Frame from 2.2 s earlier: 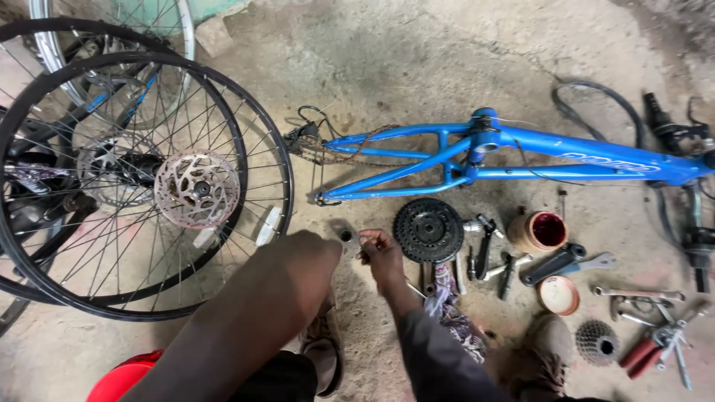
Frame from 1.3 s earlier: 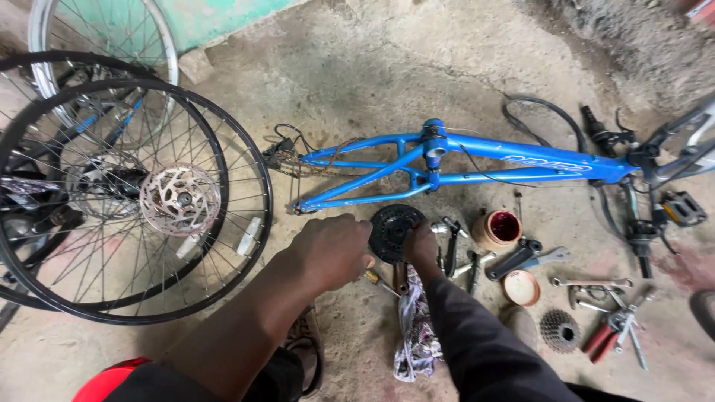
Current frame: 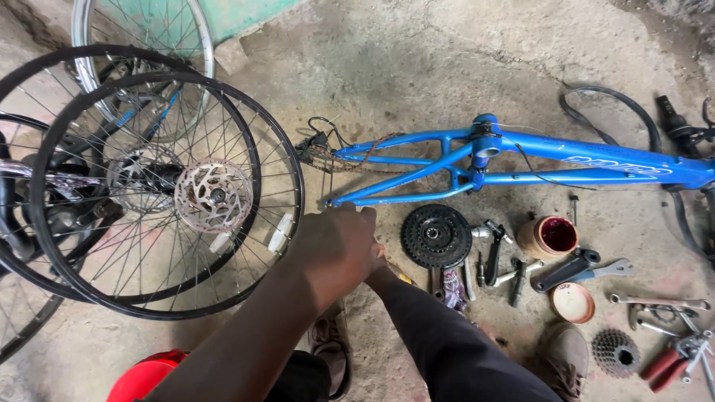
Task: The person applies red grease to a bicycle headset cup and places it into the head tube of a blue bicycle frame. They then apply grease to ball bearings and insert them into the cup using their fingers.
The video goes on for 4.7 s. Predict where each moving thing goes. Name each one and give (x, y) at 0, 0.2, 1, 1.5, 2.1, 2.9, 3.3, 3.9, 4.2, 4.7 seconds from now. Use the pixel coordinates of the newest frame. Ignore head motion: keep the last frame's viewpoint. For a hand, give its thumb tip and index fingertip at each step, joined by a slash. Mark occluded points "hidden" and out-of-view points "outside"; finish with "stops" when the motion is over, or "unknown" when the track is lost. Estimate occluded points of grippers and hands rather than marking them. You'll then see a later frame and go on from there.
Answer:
small metal headset cup: hidden hidden hidden hidden hidden hidden (449, 307) (497, 216) (475, 209) (471, 210)
purple and white patterned rag: (451, 293) (451, 293) (442, 390) outside (510, 378) outside outside outside (364, 390) (364, 390)
left hand: (370, 247)/(360, 229) (369, 239)/(363, 225) (409, 246)/(397, 222) (516, 257)/(519, 250) (470, 257)/(470, 258) outside (434, 259)/(452, 289) (504, 232)/(495, 212) (491, 208)/(486, 206) (471, 222)/(477, 205)
right hand: (345, 247)/(355, 235) (356, 260)/(366, 261) (456, 328)/(464, 315) (524, 275)/(526, 291) (485, 285)/(461, 298) (465, 377)/(471, 346) (450, 332)/(456, 297) (572, 257)/(584, 238) (555, 252)/(569, 224) (532, 254)/(546, 236)

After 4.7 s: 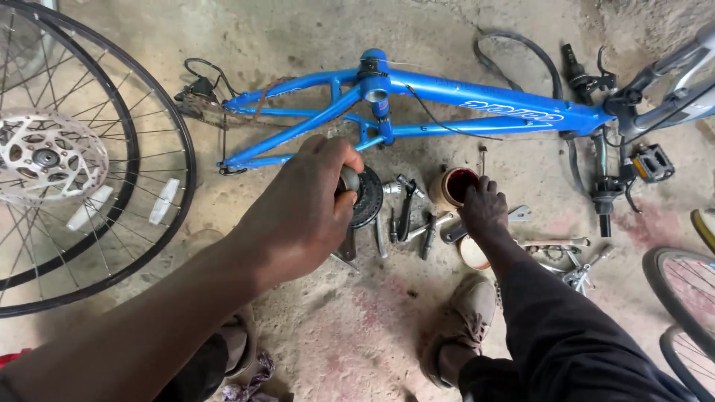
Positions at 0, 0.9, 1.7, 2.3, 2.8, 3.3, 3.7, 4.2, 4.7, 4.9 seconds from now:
small metal headset cup: (349, 180) (352, 172) (370, 177) (372, 145) (466, 217) (498, 208) (489, 194) (494, 185) (499, 241) (493, 235)
left hand: (348, 197)/(357, 173) (348, 181)/(358, 157) (371, 182)/(374, 158) (342, 152)/(358, 109) (415, 230)/(483, 150) (474, 214)/(527, 134) (474, 209)/(517, 116) (445, 225)/(458, 128) (459, 225)/(524, 206) (454, 232)/(530, 157)
right hand: (462, 209)/(476, 190) (473, 195)/(487, 179) (460, 193)/(479, 179) (551, 162)/(544, 130) unknown

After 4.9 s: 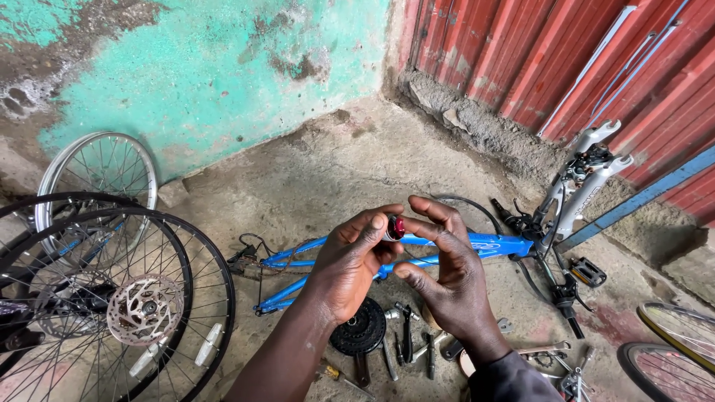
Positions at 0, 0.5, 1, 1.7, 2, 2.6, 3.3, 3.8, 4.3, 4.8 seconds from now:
small metal headset cup: (393, 228) (390, 221) (388, 223) (382, 222) (384, 221) (384, 223) (381, 238) (379, 239) (369, 285) (361, 317)
left hand: (380, 221)/(399, 212) (372, 216)/(396, 207) (373, 219)/(391, 210) (373, 220)/(381, 206) (375, 224)/(384, 204) (377, 227)/(382, 207) (377, 222)/(392, 229) (374, 225)/(386, 229) (368, 275)/(370, 278) (387, 329)/(386, 330)
right hand: (392, 272)/(397, 225) (432, 263)/(405, 219) (402, 271)/(391, 224) (384, 276)/(382, 239) (386, 278)/(393, 228) (400, 267)/(396, 232) (380, 276)/(385, 242) (378, 281)/(388, 249) (448, 288)/(446, 274) (444, 348)/(435, 315)

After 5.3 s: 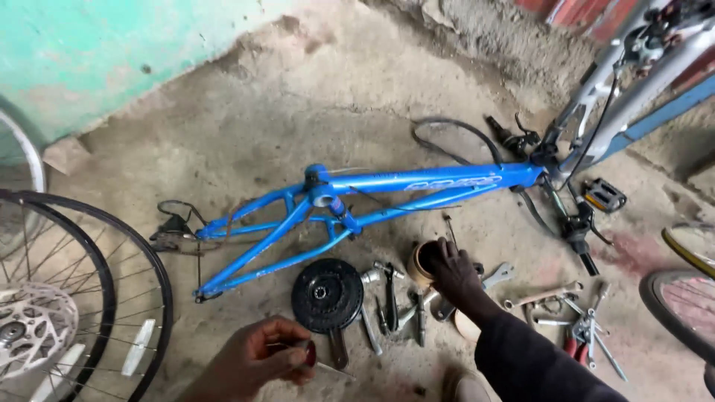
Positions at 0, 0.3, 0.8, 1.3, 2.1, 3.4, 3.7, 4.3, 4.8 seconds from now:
small metal headset cup: (305, 354) (301, 349) (314, 333) (312, 337) (307, 337) (302, 339) (308, 336) (305, 344) (305, 346)
left hand: (299, 345)/(307, 332) (291, 348)/(305, 335) (293, 334)/(313, 312) (298, 344)/(318, 317) (302, 360)/(306, 321) (301, 367)/(287, 337) (303, 367)/(292, 334) (304, 369)/(293, 340) (302, 372)/(291, 342)
right hand: (436, 274)/(429, 247) (424, 270)/(431, 237) (351, 347)/(349, 304) (321, 391)/(322, 348) (325, 400)/(328, 360) (324, 392)/(315, 350) (349, 364)/(316, 333) (317, 390)/(303, 353) (329, 384)/(308, 354)

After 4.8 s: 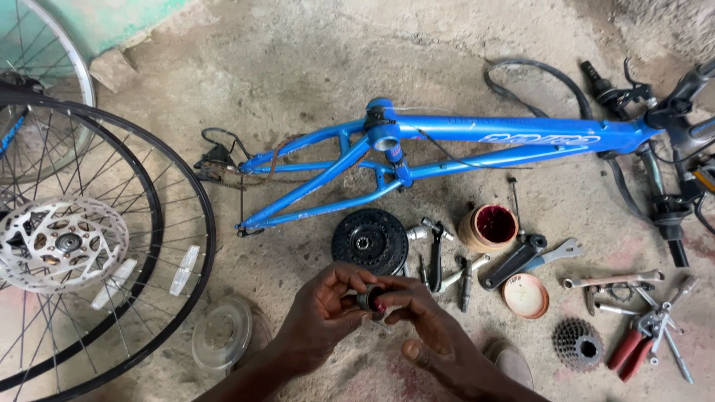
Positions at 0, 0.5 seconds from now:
right hand: (402, 340)/(375, 306) (406, 323)/(393, 297)

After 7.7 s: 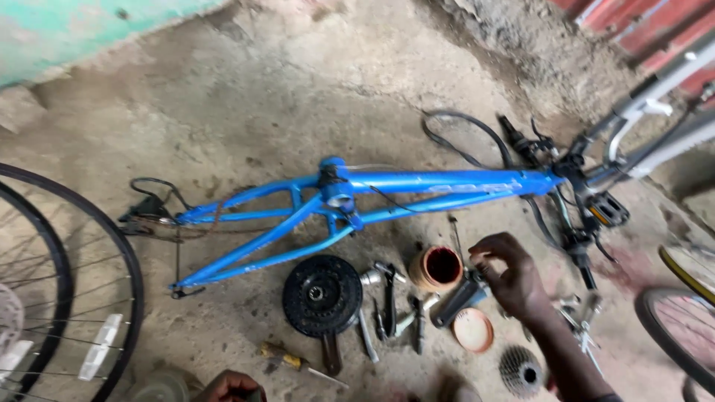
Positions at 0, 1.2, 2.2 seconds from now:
right hand: (473, 262)/(475, 258) (429, 298)/(439, 268) (372, 263)/(359, 241)

